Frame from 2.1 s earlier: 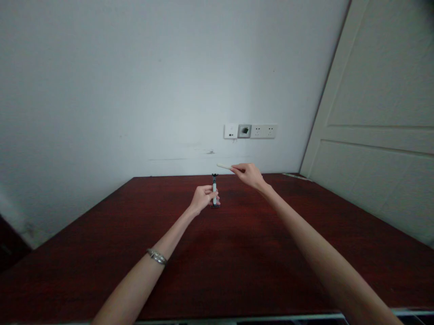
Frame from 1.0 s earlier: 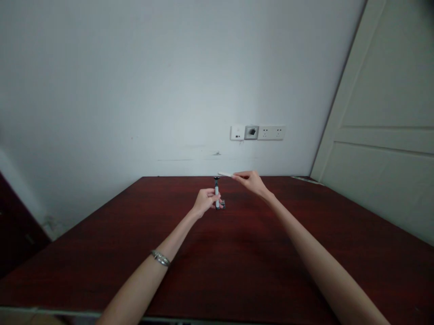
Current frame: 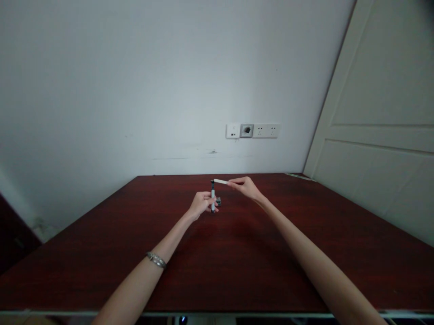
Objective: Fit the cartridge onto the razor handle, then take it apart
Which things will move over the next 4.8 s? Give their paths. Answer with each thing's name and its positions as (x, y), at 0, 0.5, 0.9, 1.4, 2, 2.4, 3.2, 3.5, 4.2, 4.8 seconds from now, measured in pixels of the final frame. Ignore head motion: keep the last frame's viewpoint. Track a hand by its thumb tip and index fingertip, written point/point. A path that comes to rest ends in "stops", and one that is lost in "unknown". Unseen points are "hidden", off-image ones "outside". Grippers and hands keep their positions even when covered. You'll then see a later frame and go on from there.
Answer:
white toothbrush: (229, 183) (229, 184) (236, 180) (230, 184) (233, 194) (234, 191) (242, 181) (231, 189) (233, 191) (236, 190)
right hand: (229, 184)/(227, 184) (229, 184)/(227, 185) (234, 180)/(233, 183) (231, 182)/(227, 190) (234, 190)/(237, 201) (233, 187)/(236, 198) (242, 179)/(242, 187) (231, 189)/(229, 194) (233, 190)/(232, 197) (236, 190)/(234, 198)

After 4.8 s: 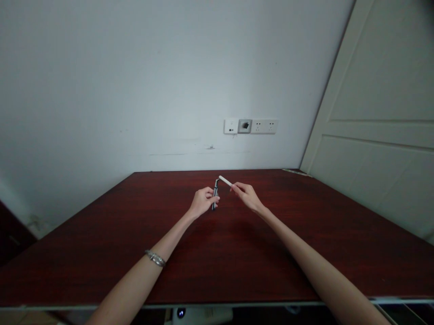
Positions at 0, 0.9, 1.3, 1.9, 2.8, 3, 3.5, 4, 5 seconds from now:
white toothbrush: (233, 186) (225, 189) (224, 188) (225, 189) (223, 196) (225, 195) (223, 194) (223, 200) (232, 183)
right hand: (233, 186)/(231, 193) (226, 188)/(221, 180) (225, 189)/(221, 180) (225, 188)/(222, 195) (223, 192)/(220, 199) (224, 190)/(221, 197) (222, 193)/(219, 200) (221, 193)/(218, 201) (234, 184)/(233, 186)

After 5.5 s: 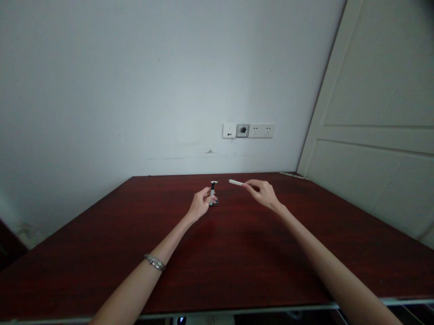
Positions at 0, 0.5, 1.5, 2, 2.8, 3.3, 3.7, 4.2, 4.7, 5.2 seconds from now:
white toothbrush: (245, 185) (240, 183) (233, 188) (236, 185) (243, 200) (233, 202) (232, 205) (232, 207) stops
right hand: (244, 185)/(242, 187) (240, 182)/(239, 185) (236, 189)/(230, 187) (236, 187)/(231, 184) (236, 198)/(233, 193) (230, 201)/(228, 200) (232, 205)/(231, 205) (231, 206)/(231, 207) (219, 198)/(216, 199) (215, 200)/(214, 201)

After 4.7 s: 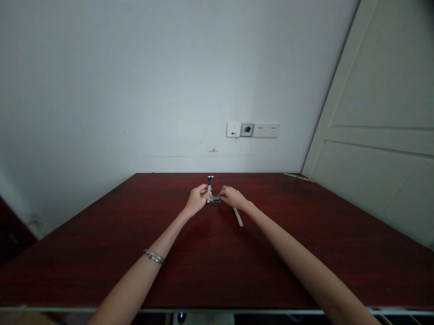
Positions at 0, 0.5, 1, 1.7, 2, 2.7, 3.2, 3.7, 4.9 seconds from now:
green and black razor cartridge: (216, 200) (216, 200) (217, 200) (216, 199) (216, 196) (224, 186) (220, 194) (221, 192) (219, 178)
left hand: (212, 193)/(212, 191) (212, 193)/(212, 192) (213, 193)/(212, 191) (213, 193)/(212, 191) (213, 193)/(212, 191) (214, 192)/(213, 190) (214, 192)/(213, 189) (213, 191)/(212, 188) (220, 198)/(214, 197)
right hand: (221, 197)/(218, 198) (217, 199)/(216, 200) (216, 199)/(216, 199) (217, 199)/(216, 201) (218, 196)/(216, 198) (227, 185)/(225, 183) (224, 192)/(223, 191) (226, 192)/(222, 189) (224, 181)/(221, 177)

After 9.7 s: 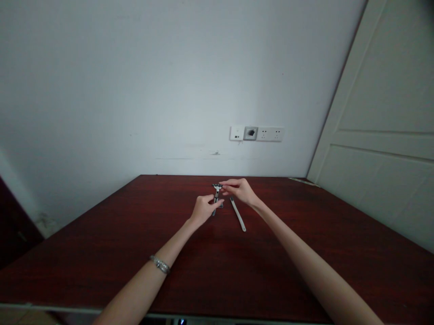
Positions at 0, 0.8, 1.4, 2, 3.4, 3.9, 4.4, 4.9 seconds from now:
grey and black razor handle: (216, 200) (216, 200) (216, 201) (216, 201) (218, 195) (251, 193) (262, 202) (239, 208)
green and black razor cartridge: (217, 185) (217, 185) (217, 186) (217, 186) (215, 180) (249, 180) (259, 191) (235, 196)
left hand: (222, 201)/(217, 206) (222, 201)/(217, 207) (223, 200)/(217, 208) (222, 200)/(218, 207) (221, 191)/(223, 187) (213, 191)/(213, 187) (207, 197)/(207, 193) (206, 206)/(206, 196)
right hand: (223, 187)/(219, 184) (224, 188)/(219, 185) (223, 188)/(219, 186) (224, 188)/(218, 186) (218, 205)/(221, 205) (251, 199)/(256, 204) (262, 207)/(268, 212) (242, 215)/(249, 223)

